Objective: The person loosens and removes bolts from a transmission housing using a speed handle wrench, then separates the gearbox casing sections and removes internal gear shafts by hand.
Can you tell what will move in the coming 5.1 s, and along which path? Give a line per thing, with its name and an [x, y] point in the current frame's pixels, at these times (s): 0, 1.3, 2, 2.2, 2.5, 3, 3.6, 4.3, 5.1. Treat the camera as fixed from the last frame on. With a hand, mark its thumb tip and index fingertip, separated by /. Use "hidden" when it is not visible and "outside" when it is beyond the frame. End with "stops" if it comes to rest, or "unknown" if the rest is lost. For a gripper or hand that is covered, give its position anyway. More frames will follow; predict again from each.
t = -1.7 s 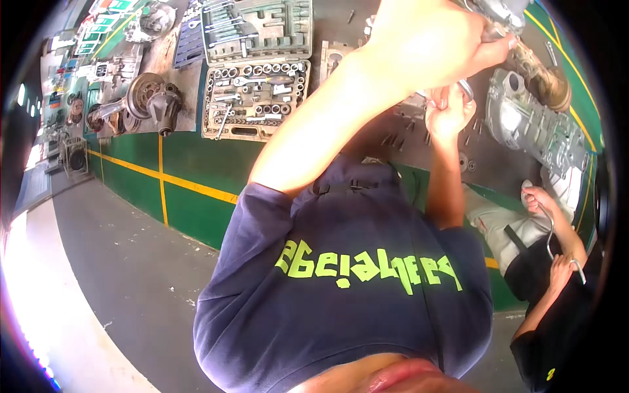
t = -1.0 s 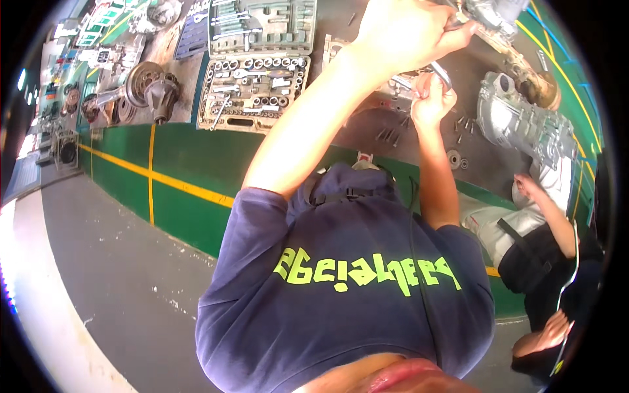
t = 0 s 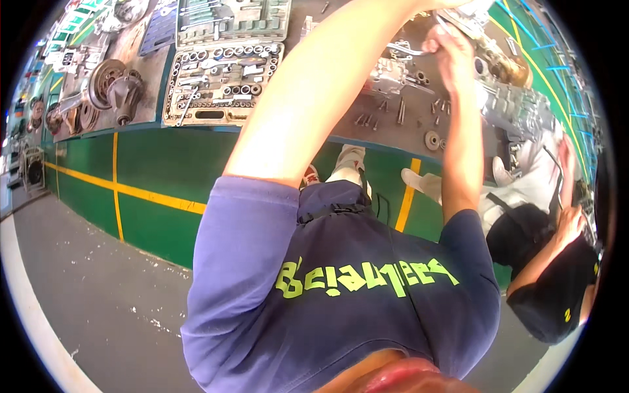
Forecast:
chrome speed handle wrench: [440, 29] [412, 13] hidden hidden hidden hidden [432, 48] hidden hidden
left hand: outside outside/[483, 3] outside outside outside outside outside outside [444, 4]/[435, 3]
right hand: [431, 24]/[427, 29] [379, 5]/[370, 14] outside outside outside [435, 28]/[427, 35] [419, 46]/[410, 62] [361, 39]/[356, 57] outside

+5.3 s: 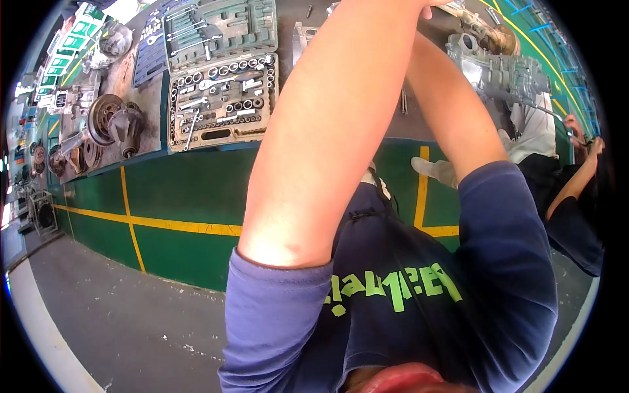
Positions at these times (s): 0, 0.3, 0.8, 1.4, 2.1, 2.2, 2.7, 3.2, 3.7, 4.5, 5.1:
chrome speed handle wrench: hidden hidden hidden [434, 45] [348, 34] [340, 24] [377, 12] [406, 6] [403, 23] [400, 29] [397, 32]
left hand: outside outside outside outside/[465, 1] outside outside outside outside outside outside outside
right hand: outside outside [414, 17]/[411, 23] [406, 37]/[402, 51] [329, 38]/[332, 40] [323, 17]/[324, 31] outside [384, 6]/[376, 3] [371, 23]/[369, 53] outside outside

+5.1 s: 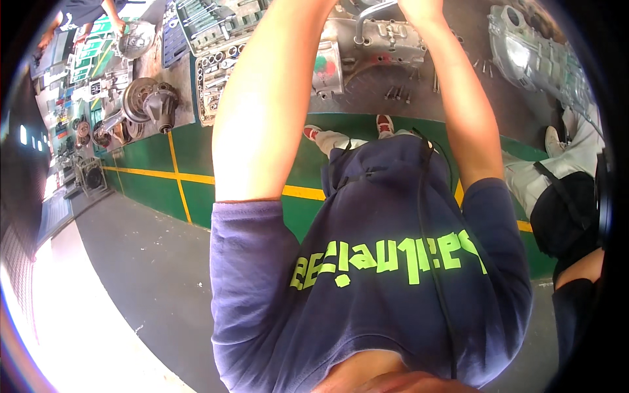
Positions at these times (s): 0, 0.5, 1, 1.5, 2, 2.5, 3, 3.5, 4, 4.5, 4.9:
chrome speed handle wrench: [383, 8] [409, 19] [387, 23] outside outside outside outside outside hidden hidden hidden
right hand: outside [391, 1]/[381, 13] [354, 18]/[339, 34] outside outside outside outside outside outside outside outside

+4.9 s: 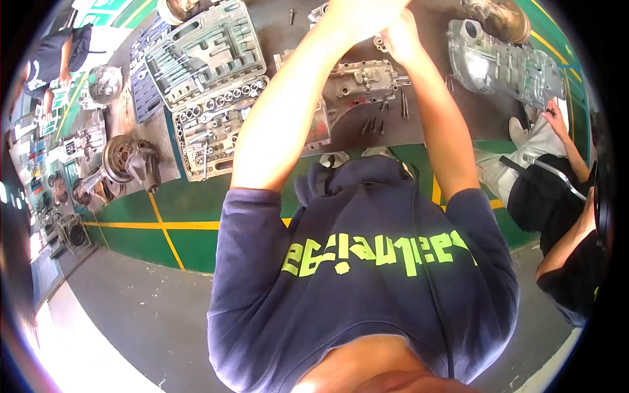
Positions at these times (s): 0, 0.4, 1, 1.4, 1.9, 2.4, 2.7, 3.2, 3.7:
chrome speed handle wrench: hidden [407, 35] [389, 36] [377, 36] [386, 31] [394, 27] [352, 50] [342, 40] [344, 28]
left hand: outside outside outside/[411, 8] outside outside outside outside outside outside
right hand: outside/[380, 16] [384, 44]/[381, 50] outside/[328, 6] [362, 51]/[371, 65] outside/[307, 5] [375, 39]/[391, 55] [308, 59]/[307, 70] outside/[331, 1] [307, 47]/[304, 64]

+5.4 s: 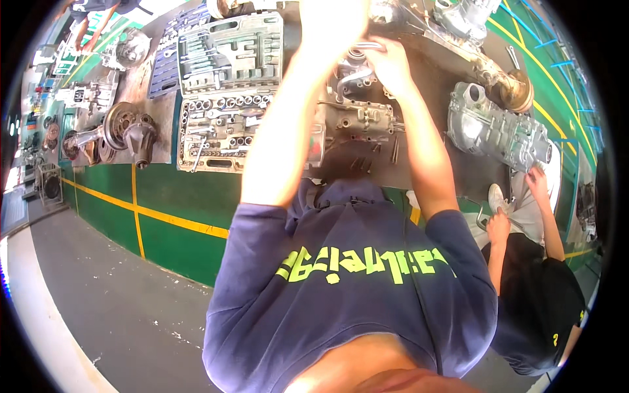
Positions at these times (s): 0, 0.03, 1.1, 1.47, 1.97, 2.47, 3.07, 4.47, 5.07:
chrome speed handle wrench: [366, 48] [363, 50] [372, 76] [333, 49] [378, 61] [387, 65] [359, 74] [341, 75] [340, 75]
left hand: outside outside [396, 4]/[405, 11] [422, 37]/[431, 43] [384, 4]/[394, 9] [389, 4]/[394, 8] outside outside/[325, 1] outside/[320, 6]
right hand: [359, 43]/[360, 54] [361, 51]/[360, 60] [344, 90]/[347, 107] [293, 55]/[301, 65] [373, 58]/[373, 68] [364, 104]/[377, 84] [428, 157]/[434, 157] [354, 141]/[353, 136] [354, 147]/[351, 141]

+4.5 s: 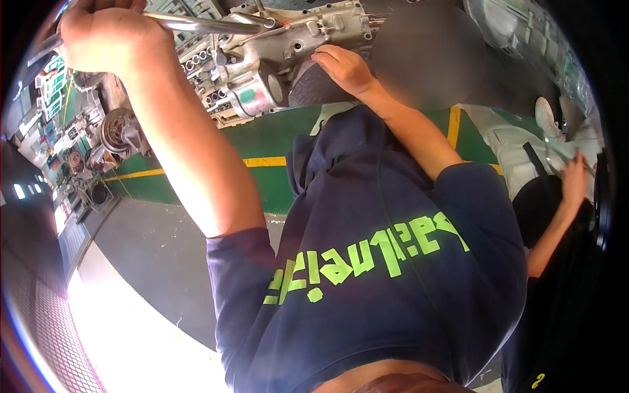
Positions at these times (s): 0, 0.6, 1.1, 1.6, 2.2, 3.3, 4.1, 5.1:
chrome speed handle wrench: [206, 26] [206, 26] [201, 28] [205, 25] [206, 25] [193, 41] [192, 47] [186, 36]
short steel bolt: hidden hidden [375, 62] [432, 38] [350, 55] [343, 52] hidden hidden
left hand: [84, 12]/[96, 4] [84, 12]/[96, 13] [85, 9]/[100, 3] [94, 1]/[94, 6] unknown
right hand: [321, 62]/[316, 57] [326, 69]/[319, 62] [382, 70]/[380, 63] [428, 37]/[436, 38] [355, 61]/[359, 53] [351, 65]/[346, 52] [449, 31]/[460, 31] outside

